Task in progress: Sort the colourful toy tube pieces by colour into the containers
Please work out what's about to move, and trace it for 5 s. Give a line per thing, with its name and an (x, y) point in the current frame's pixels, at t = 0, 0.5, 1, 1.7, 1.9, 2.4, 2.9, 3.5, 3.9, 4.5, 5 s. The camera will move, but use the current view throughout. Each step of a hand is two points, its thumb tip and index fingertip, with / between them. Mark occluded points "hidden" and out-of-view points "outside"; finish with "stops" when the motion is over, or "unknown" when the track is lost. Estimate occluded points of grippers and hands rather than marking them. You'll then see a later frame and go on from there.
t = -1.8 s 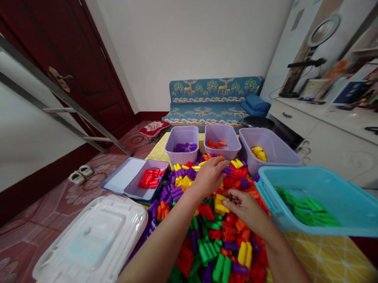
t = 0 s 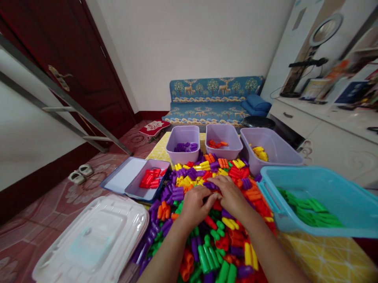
bunch of purple tube pieces: hidden (224, 186) (225, 190) (223, 188) (214, 190) (189, 160) hidden hidden hidden hidden hidden
green tube piece: hidden hidden hidden hidden hidden hidden hidden hidden hidden (215, 208) (217, 193)
left hand: (218, 195)/(219, 201) (208, 191)/(211, 179) (212, 201)/(220, 192) (206, 186)/(207, 182) (204, 180)/(209, 180) (197, 159)/(195, 154) (204, 181)/(205, 172) (208, 248)/(209, 203) (214, 203)/(213, 178) (205, 193)/(211, 177) (208, 191)/(212, 181)
right hand: (218, 192)/(206, 180) (221, 188)/(218, 178) (223, 192)/(223, 185) (226, 189)/(226, 182) (221, 192)/(220, 184) (222, 193)/(222, 186) (230, 191)/(227, 187) (220, 197)/(218, 192) (220, 195)/(220, 183) (220, 197)/(219, 189) (230, 190)/(230, 184)

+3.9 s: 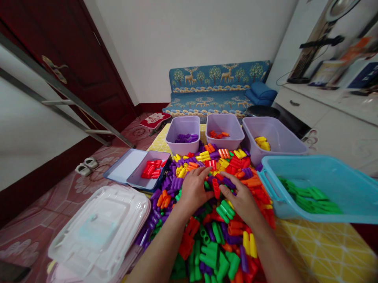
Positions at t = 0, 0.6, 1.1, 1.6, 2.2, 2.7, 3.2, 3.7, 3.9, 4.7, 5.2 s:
bunch of red tube pieces: hidden (222, 185) (228, 182) (224, 182) (218, 178) (217, 181) (161, 157) hidden hidden hidden hidden
green tube piece: hidden (214, 196) (216, 182) (208, 180) hidden hidden hidden hidden hidden hidden hidden
bunch of green tube pieces: hidden hidden hidden hidden hidden hidden hidden (211, 185) (213, 187) (212, 193) (299, 167)
left hand: (214, 192)/(213, 167) (205, 182)/(211, 167) (207, 180)/(212, 170) (211, 180)/(210, 176) (211, 180)/(210, 168) (211, 180)/(214, 176) (167, 163)/(166, 156) (205, 185)/(213, 177) (204, 189)/(216, 178) (204, 181)/(211, 172) (210, 185)/(212, 171)
right hand: (220, 184)/(220, 172) (219, 186)/(219, 178) (230, 179)/(230, 173) (228, 180)/(228, 176) (222, 181)/(223, 175) (220, 183)/(221, 177) (225, 181)/(224, 177) (219, 187)/(217, 181) (217, 190)/(213, 178) (214, 195)/(207, 190) (288, 173)/(286, 171)

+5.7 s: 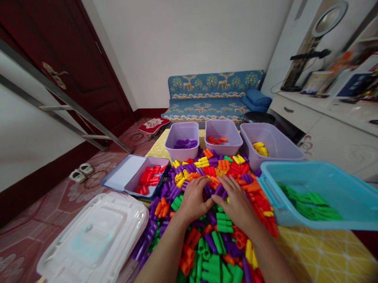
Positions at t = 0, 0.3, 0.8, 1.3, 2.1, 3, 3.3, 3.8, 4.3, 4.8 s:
bunch of orange tube pieces: hidden hidden hidden (216, 194) (222, 188) (221, 140) (222, 138) (222, 138) hidden hidden
bunch of orange tube pieces: hidden hidden hidden (208, 187) (206, 181) (205, 179) (212, 185) (220, 185) (219, 202) (225, 139)
left hand: (214, 198)/(213, 181) (215, 198)/(215, 180) (197, 184)/(202, 176) (205, 186)/(212, 181) (203, 181)/(205, 174) (208, 182)/(206, 177) (212, 188)/(210, 187) (209, 185)/(211, 187) (205, 180)/(206, 186) (206, 181)/(208, 188)
right hand: (214, 194)/(217, 177) (216, 193)/(212, 185) (219, 199)/(209, 185) (216, 199)/(211, 190) (225, 186)/(223, 181) (224, 173)/(223, 163) (214, 189)/(213, 181) (222, 184)/(222, 180) (220, 199)/(217, 193) (229, 170)/(229, 162)

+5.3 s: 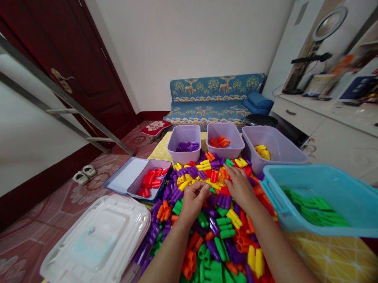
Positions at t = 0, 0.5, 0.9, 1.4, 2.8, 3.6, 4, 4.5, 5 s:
orange tube piece: hidden (229, 185) (224, 192) hidden hidden hidden hidden hidden hidden
left hand: (209, 185)/(210, 191) (210, 186)/(211, 192) (209, 185)/(210, 183) (210, 186)/(212, 185) (219, 178)/(219, 166) (212, 188)/(212, 177) (214, 191)/(211, 176) (214, 191)/(213, 182) (214, 193)/(214, 183)
right hand: (227, 178)/(224, 165) (227, 184)/(229, 181) (226, 189)/(222, 184) (215, 196)/(215, 184) (225, 181)/(229, 163) (219, 191)/(216, 181) (215, 192)/(215, 184) stops

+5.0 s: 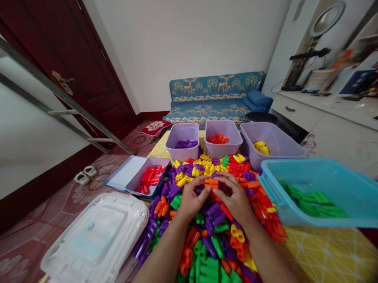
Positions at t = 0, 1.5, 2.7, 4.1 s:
left hand: (212, 188)/(211, 179) (207, 185)/(212, 185) (214, 192)/(213, 176) (180, 175)/(173, 163)
right hand: (214, 188)/(213, 181) (233, 169)/(234, 158) (219, 191)/(215, 185) (216, 191)/(212, 186)

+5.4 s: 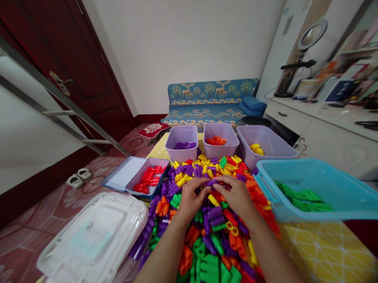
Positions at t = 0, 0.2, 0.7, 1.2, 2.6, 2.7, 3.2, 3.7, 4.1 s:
purple tube piece: (211, 183) (214, 182) (210, 171) (179, 142) hidden hidden hidden hidden hidden
purple tube piece: hidden hidden hidden hidden (209, 182) (209, 183) (212, 184) (191, 132) (182, 143)
left hand: (210, 187)/(211, 182) (206, 184)/(207, 178) (204, 185)/(208, 186) (204, 185)/(208, 186) (206, 186)/(208, 177) (206, 186)/(207, 178) (198, 181)/(203, 177) (195, 181)/(197, 173) (203, 188)/(206, 173)
right hand: (215, 185)/(211, 181) (217, 179)/(215, 174) (211, 168)/(207, 164) (215, 205)/(210, 193) (210, 186)/(209, 179) (211, 187)/(209, 182) (216, 183)/(214, 179) (210, 152)/(211, 139) (210, 183)/(207, 167)

